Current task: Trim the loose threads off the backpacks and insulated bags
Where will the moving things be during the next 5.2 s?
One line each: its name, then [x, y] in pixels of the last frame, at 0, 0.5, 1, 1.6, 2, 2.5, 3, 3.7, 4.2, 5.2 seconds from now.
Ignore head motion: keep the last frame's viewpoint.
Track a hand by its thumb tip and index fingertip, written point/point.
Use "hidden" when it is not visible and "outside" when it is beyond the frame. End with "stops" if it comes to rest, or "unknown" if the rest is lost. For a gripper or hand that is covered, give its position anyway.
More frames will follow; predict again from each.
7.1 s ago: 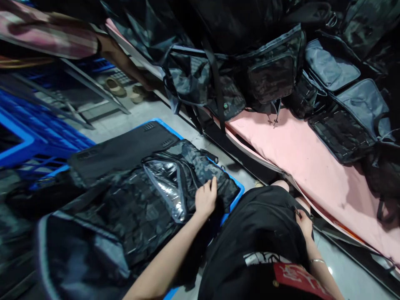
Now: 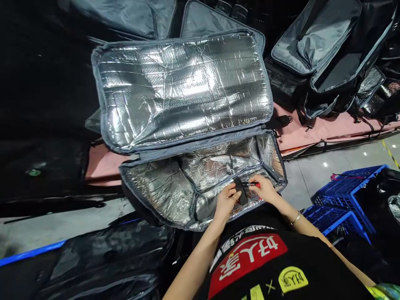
foil-lined insulated bag: [195, 140] [193, 142] [192, 145] [195, 150] [198, 149] [190, 143] [190, 145] stops
red-handled thread snips: [252, 184] [251, 180] [247, 185] [253, 186] [254, 196] [256, 182] [255, 185] [249, 182] [256, 182] [250, 182]
left hand: [243, 191]/[237, 186] [239, 191]/[236, 186] [240, 200]/[237, 200] [228, 190]/[228, 197] [246, 183]/[242, 190] [238, 182]/[238, 179] [239, 183]/[237, 189] [243, 187]/[238, 193] [240, 186]/[236, 191] [243, 187]/[238, 193]
right hand: [251, 187]/[250, 184] [249, 183]/[246, 180] [241, 188]/[243, 189] [249, 190]/[249, 190] [251, 196]/[251, 197] [255, 185]/[251, 180] [253, 188]/[252, 184] [251, 183]/[247, 181] stops

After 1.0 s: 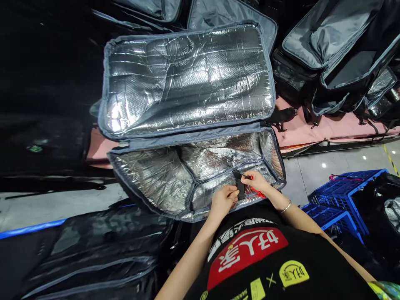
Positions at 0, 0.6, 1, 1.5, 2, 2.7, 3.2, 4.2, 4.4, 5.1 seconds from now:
foil-lined insulated bag: [195, 133] [198, 139] [201, 138] [194, 131] [193, 133] [192, 134] [192, 133] [191, 133] [197, 132] [205, 131]
red-handled thread snips: [248, 178] [254, 179] [255, 189] [258, 176] [256, 179] [251, 175] [256, 176] [251, 175] [258, 174] [250, 180]
left hand: [240, 192]/[237, 191] [229, 181]/[229, 188] [248, 175]/[243, 182] [240, 174]/[239, 172] [240, 175]/[237, 181] [244, 179]/[239, 185] [241, 178]/[236, 183] [244, 179]/[239, 185] [238, 177]/[239, 180] [242, 189]/[242, 181]
right hand: [241, 180]/[244, 182] [250, 183]/[250, 183] [252, 189]/[251, 190] [256, 179]/[252, 173] [253, 181]/[253, 177] [252, 176]/[248, 174] [252, 177]/[251, 173] [252, 175]/[248, 173] [254, 174]/[252, 172] [242, 185]/[246, 182]

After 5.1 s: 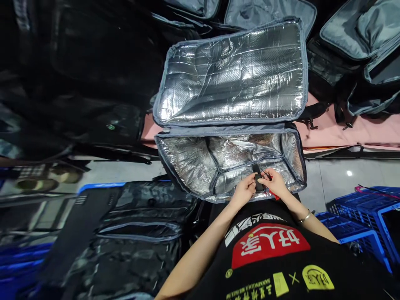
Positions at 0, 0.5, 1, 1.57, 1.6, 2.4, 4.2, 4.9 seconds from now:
foil-lined insulated bag: [231, 123] [234, 123] [235, 124] [222, 120] [219, 122] [214, 121] [234, 125] [258, 145]
red-handled thread snips: [267, 176] [269, 177] [268, 179] [298, 188] [304, 189] [314, 175] [313, 174] [323, 182]
left hand: [260, 183]/[260, 176] [205, 202]/[203, 204] [204, 198]/[203, 201] [206, 197]/[201, 198] [206, 197]/[201, 197] [208, 193]/[203, 193] [173, 185]/[178, 194] [196, 156]/[196, 144]
right hand: [260, 179]/[263, 177] [262, 179]/[264, 180] [262, 180]/[264, 181] [289, 183]/[289, 185] [296, 182]/[295, 184] [307, 174]/[306, 176] [306, 174]/[306, 175] [317, 178]/[314, 179]

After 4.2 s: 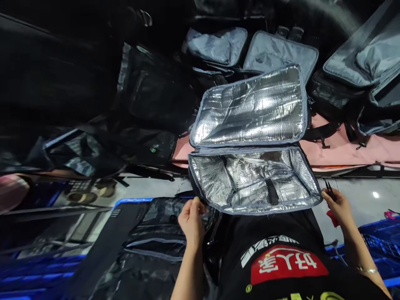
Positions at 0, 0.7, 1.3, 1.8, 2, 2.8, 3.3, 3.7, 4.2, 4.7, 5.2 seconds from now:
foil-lined insulated bag: [251, 146] [273, 163] [269, 166] [269, 163] [268, 161] stops
red-handled thread snips: [330, 192] [341, 200] [311, 180] [307, 181] [311, 187] [323, 182] [319, 184] [310, 185] [306, 185] [316, 168] [313, 160]
left hand: [200, 199]/[203, 208] [222, 174]/[222, 164] [242, 194]/[234, 184] [289, 174]/[287, 176] [287, 174]/[286, 176] [286, 175]/[284, 177] [285, 175]/[283, 176] [286, 175]/[284, 177] [286, 175]/[285, 177] [295, 183]/[298, 179] [287, 159]/[288, 164]
right hand: [322, 192]/[322, 193] [334, 196]/[331, 197] [303, 174]/[305, 184] [303, 182]/[302, 177] [308, 188]/[308, 184] [316, 182]/[317, 180] [315, 186]/[314, 182] [305, 187]/[304, 181] [305, 189]/[303, 183] [316, 168]/[309, 163] [308, 161]/[307, 160]

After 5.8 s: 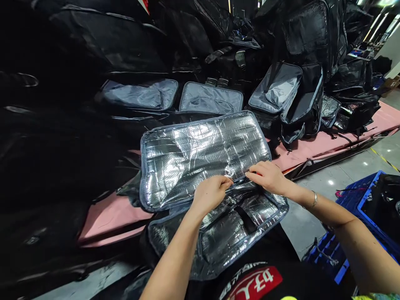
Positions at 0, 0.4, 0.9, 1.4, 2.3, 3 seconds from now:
red-handled thread snips: [253, 172] [243, 178] [236, 178] [238, 176] [255, 170] [250, 171]
left hand: [230, 182]/[233, 188] [230, 183]/[232, 189] [227, 185]/[229, 193] [226, 185]/[231, 187] [243, 193]/[243, 194] [244, 198]/[244, 201]
right hand: [253, 175]/[247, 176] [249, 174]/[247, 177] [240, 177]/[239, 177] [244, 176]/[242, 174] [253, 174]/[250, 169] [254, 177]/[249, 177]

